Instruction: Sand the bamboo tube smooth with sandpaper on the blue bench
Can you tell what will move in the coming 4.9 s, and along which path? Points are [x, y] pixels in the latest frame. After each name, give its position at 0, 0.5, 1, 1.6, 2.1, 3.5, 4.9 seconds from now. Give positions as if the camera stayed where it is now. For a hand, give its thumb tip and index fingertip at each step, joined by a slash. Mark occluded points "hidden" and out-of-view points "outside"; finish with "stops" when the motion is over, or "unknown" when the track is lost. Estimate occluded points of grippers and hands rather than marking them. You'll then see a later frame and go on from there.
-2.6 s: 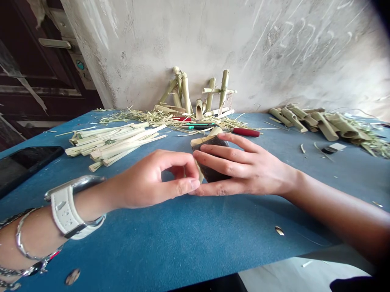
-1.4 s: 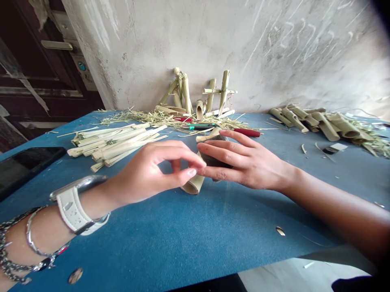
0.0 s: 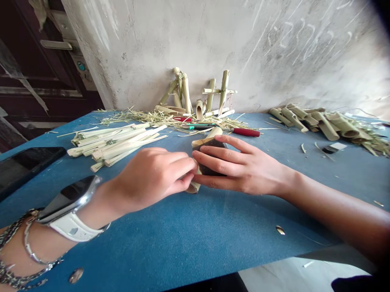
bamboo tube: [198, 169] [197, 169] [197, 167] [198, 172] [196, 165] [186, 166] [198, 160]
dark sandpaper piece: [212, 157] [212, 157] [213, 159] [211, 160] [213, 159] [203, 161] [209, 173]
left hand: [190, 172]/[185, 177] [186, 166]/[182, 175] [191, 175]/[191, 177] [186, 172]/[181, 181] [181, 165]/[182, 171] [211, 185]/[198, 212] [178, 141]/[180, 153]
right hand: [211, 175]/[194, 175] [211, 175]/[192, 176] [214, 171]/[194, 173] [211, 176]/[192, 180] [212, 174]/[189, 180] [200, 195]/[177, 180] [213, 167]/[186, 167]

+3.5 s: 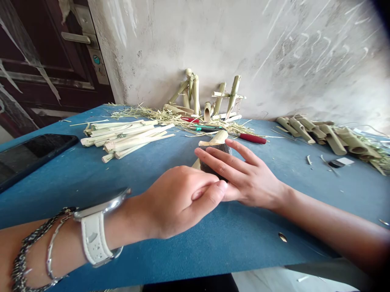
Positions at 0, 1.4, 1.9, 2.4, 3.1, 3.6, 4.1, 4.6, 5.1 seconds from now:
bamboo tube: [198, 164] [207, 159] [207, 158] [210, 157] [208, 158] [208, 158] [207, 156] [203, 158] [202, 155]
dark sandpaper piece: [215, 160] [217, 173] [220, 161] [226, 154] [217, 163] [217, 163] [219, 155] [219, 169] [228, 175]
left hand: [222, 184]/[207, 209] [191, 139]/[191, 151] [207, 189]/[190, 172] [206, 189]/[191, 173] [206, 188]/[189, 173] [203, 187]/[187, 174] [202, 181]/[178, 182] [194, 175]/[175, 179] [192, 171]/[174, 182]
right hand: [208, 193]/[190, 176] [221, 168]/[195, 165] [228, 161]/[202, 155] [235, 157]/[206, 148] [222, 161]/[202, 153] [221, 162]/[200, 154] [228, 157]/[207, 141] [223, 165]/[200, 156] [229, 171]/[199, 168]

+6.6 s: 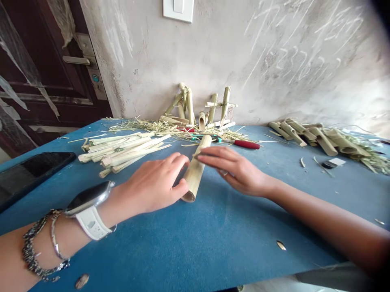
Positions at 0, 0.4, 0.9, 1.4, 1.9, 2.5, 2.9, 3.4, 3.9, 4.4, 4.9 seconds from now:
bamboo tube: [197, 167] [198, 167] [196, 164] [196, 171] [198, 172] [199, 174] [201, 176] [200, 169] [199, 174] stops
dark sandpaper piece: [211, 165] [209, 172] [205, 178] [209, 178] [222, 156] [216, 167] [221, 161] [212, 187] [224, 153] [224, 156] [222, 156]
left hand: [185, 179]/[185, 173] [187, 180]/[176, 186] [188, 192]/[179, 187] [182, 201]/[180, 183] [181, 207]/[177, 185] [183, 212]/[177, 189] [184, 208]/[177, 187] [186, 202]/[169, 194] [182, 201]/[168, 195] [186, 202]/[170, 195] [188, 205]/[170, 195]
right hand: [220, 171]/[196, 163] [218, 175]/[195, 166] [217, 177]/[193, 165] [221, 180]/[198, 160] [225, 169]/[205, 156] [227, 175]/[198, 162] [229, 168]/[204, 154] [225, 178]/[197, 169] [231, 162]/[206, 150] [235, 160]/[209, 150] [233, 160]/[209, 149]

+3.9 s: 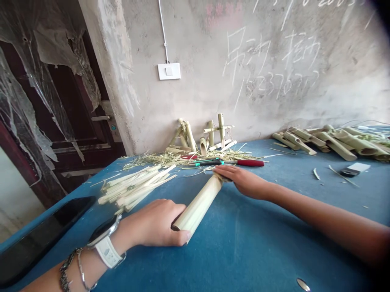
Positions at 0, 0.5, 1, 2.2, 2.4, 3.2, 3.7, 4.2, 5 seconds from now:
dark sandpaper piece: [224, 178] [225, 181] [224, 181] [223, 185] [224, 184] [218, 205] [219, 211] [218, 205] [222, 185]
left hand: [188, 236]/[174, 229] [191, 236]/[175, 230] [193, 240]/[176, 230] [195, 246]/[177, 230] [196, 247]/[176, 229] [195, 256]/[177, 229] [196, 256]/[179, 230] [195, 258]/[180, 229] [197, 255]/[178, 228]
right hand: [234, 187]/[207, 177] [237, 183]/[210, 176] [235, 183]/[210, 175] [230, 188]/[206, 180] [232, 188]/[209, 176] [225, 210]/[196, 203] [223, 209]/[195, 201] [222, 209]/[197, 199] [222, 196]/[208, 181]

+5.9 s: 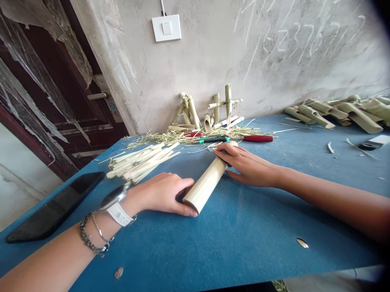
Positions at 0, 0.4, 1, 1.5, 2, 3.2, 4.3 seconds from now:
bamboo tube: [210, 178] [210, 178] [210, 171] [207, 168] hidden [207, 163] [207, 166]
dark sandpaper piece: [227, 160] [227, 154] [238, 144] [217, 176] [211, 184] [209, 183] [213, 174]
left hand: [199, 217]/[183, 198] [194, 203]/[186, 192] [188, 187]/[178, 194] [187, 186]/[180, 201] unknown
right hand: [226, 169]/[214, 157] [235, 161]/[218, 150] [236, 144]/[226, 143] [224, 175]/[207, 167] [219, 183]/[199, 170] [222, 190]/[195, 180] [222, 181]/[200, 170]

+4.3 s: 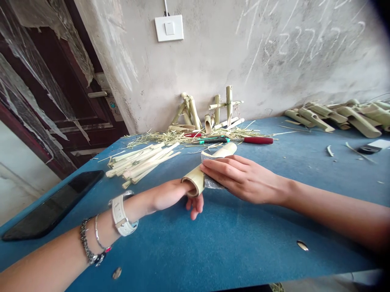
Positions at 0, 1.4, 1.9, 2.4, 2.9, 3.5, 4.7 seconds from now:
bamboo tube: [207, 167] [213, 175] [205, 168] [202, 163] [210, 173] [208, 178] [213, 182]
dark sandpaper piece: [213, 174] [221, 161] [222, 163] [225, 156] [225, 158] [227, 163] [222, 171]
left hand: [201, 179]/[201, 213] [200, 202]/[201, 174] [193, 182]/[195, 174] [189, 181]/[185, 169] [207, 188]/[203, 179] [205, 195]/[203, 187] [208, 200]/[201, 200]
right hand: [222, 182]/[200, 170] [223, 172]/[215, 158] [228, 164]/[215, 158] [236, 157]/[218, 154] [230, 161]/[218, 155] [217, 168]/[211, 161] [220, 175]/[204, 164]

